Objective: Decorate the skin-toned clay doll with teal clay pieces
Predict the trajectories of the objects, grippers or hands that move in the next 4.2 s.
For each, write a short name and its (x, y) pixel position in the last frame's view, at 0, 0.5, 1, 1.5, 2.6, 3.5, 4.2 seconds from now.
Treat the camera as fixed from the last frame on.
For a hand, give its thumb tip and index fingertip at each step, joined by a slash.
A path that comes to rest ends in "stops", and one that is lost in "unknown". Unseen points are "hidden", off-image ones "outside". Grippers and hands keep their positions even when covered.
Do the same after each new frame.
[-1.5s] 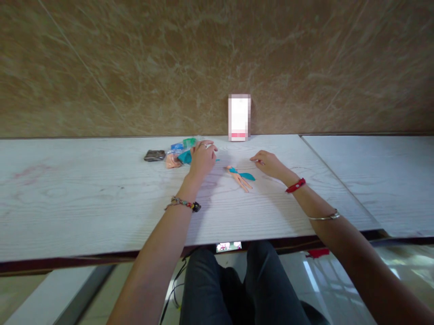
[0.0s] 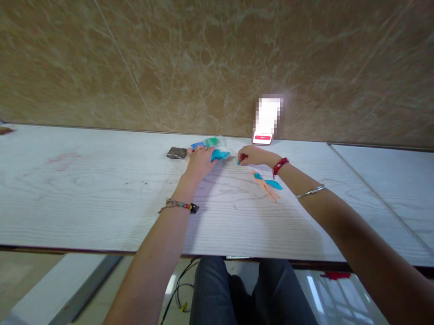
small teal clay piece: (239, 162) (234, 159) (243, 157) (252, 155) hidden hidden hidden
left hand: (217, 160)/(215, 152) (218, 161)/(217, 152) (219, 160)/(218, 153) (218, 158)/(216, 148) (229, 167)/(223, 157) (228, 166)/(226, 158) (226, 163)/(225, 156)
right hand: (242, 165)/(239, 163) (233, 157)/(227, 154) (230, 154)/(230, 157) (252, 154)/(251, 152) (240, 155)/(237, 160) (231, 164)/(229, 165) (230, 163)/(231, 165)

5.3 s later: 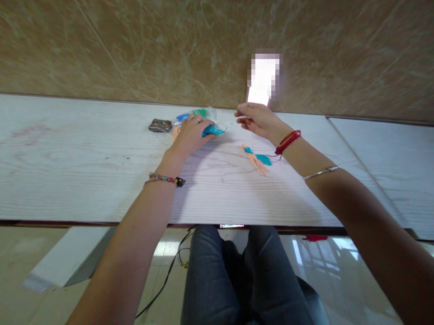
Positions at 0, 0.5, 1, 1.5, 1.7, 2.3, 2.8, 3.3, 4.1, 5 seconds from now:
bag of teal clay: (212, 131) (211, 133) (205, 133) (205, 133) (205, 133) (205, 133) (205, 133) (205, 133) (205, 133) (237, 129)
left hand: (216, 135)/(214, 125) (214, 137)/(214, 125) (234, 137)/(235, 129) (242, 129)/(242, 127) (241, 127)/(242, 127) (244, 128)/(245, 129) (244, 128)/(245, 130) (241, 127)/(243, 129) (238, 127)/(241, 129) (237, 134)/(237, 121)
right hand: (234, 110)/(237, 114) (273, 131)/(275, 127) (278, 149)/(276, 148) (276, 148)/(269, 145) (276, 149)/(270, 145) (273, 151)/(265, 148) (275, 153)/(269, 152) (274, 146)/(268, 146) (276, 153)/(266, 148) (254, 132)/(249, 128)

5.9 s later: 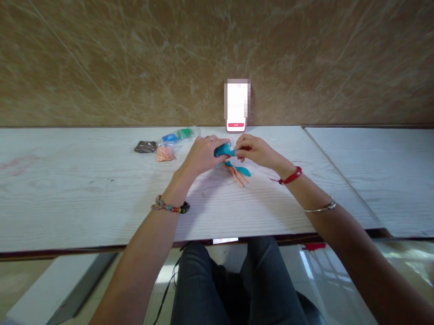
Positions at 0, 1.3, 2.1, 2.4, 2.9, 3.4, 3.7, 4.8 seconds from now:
bag of teal clay: (222, 151) (221, 151) (224, 147) (227, 147) (227, 149) (216, 141) (209, 146) hidden
small teal clay piece: hidden hidden hidden hidden hidden (244, 139) (244, 149) (254, 155)
left hand: (228, 155)/(229, 142) (225, 155)/(227, 143) (225, 150)/(229, 139) (226, 149)/(231, 139) (223, 147)/(226, 141) (215, 143)/(218, 132) (211, 150)/(212, 140) (219, 150)/(224, 141)
right hand: (232, 153)/(237, 157) (232, 159)/(230, 155) (232, 157)/(233, 158) (238, 155)/(234, 156) (234, 161)/(231, 163) (239, 140)/(241, 136) (238, 145)/(241, 151) (249, 157)/(247, 156)

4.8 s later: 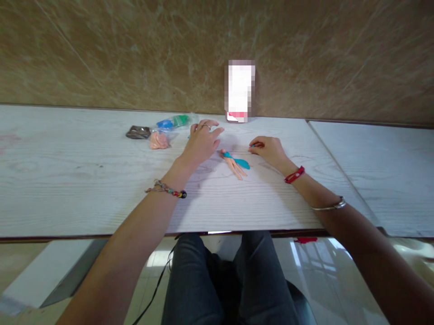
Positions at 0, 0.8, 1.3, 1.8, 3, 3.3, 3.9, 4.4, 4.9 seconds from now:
small teal clay piece: (254, 147) hidden hidden hidden hidden (265, 154) (259, 153) (253, 153) (252, 155)
right hand: (249, 150)/(247, 148) (251, 154)/(247, 156) (254, 160)/(245, 152) (259, 164)/(248, 163) (258, 150)/(252, 152) (266, 155)/(258, 156) (255, 150)/(251, 151) (254, 166)/(249, 152) (255, 159)/(246, 154)

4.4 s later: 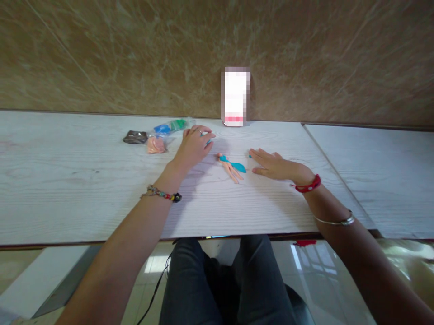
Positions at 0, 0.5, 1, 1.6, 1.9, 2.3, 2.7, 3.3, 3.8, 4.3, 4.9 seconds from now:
right hand: (251, 170)/(246, 155) (251, 163)/(243, 158) (254, 165)/(247, 160) (259, 164)/(243, 156) (255, 165)/(245, 157) (256, 167)/(247, 159) (253, 156)/(250, 157) (252, 170)/(244, 159) (253, 164)/(245, 156) (253, 159)/(248, 159) (250, 159)/(244, 160)

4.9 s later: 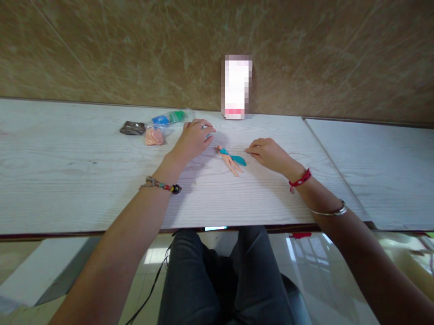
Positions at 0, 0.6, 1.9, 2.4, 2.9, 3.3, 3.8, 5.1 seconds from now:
left hand: (211, 137)/(215, 134) (211, 137)/(215, 134) (211, 137)/(215, 133) (211, 136)/(215, 133) (211, 136)/(215, 133) (210, 137)/(215, 134) (211, 137)/(215, 134) (239, 155)/(241, 153)

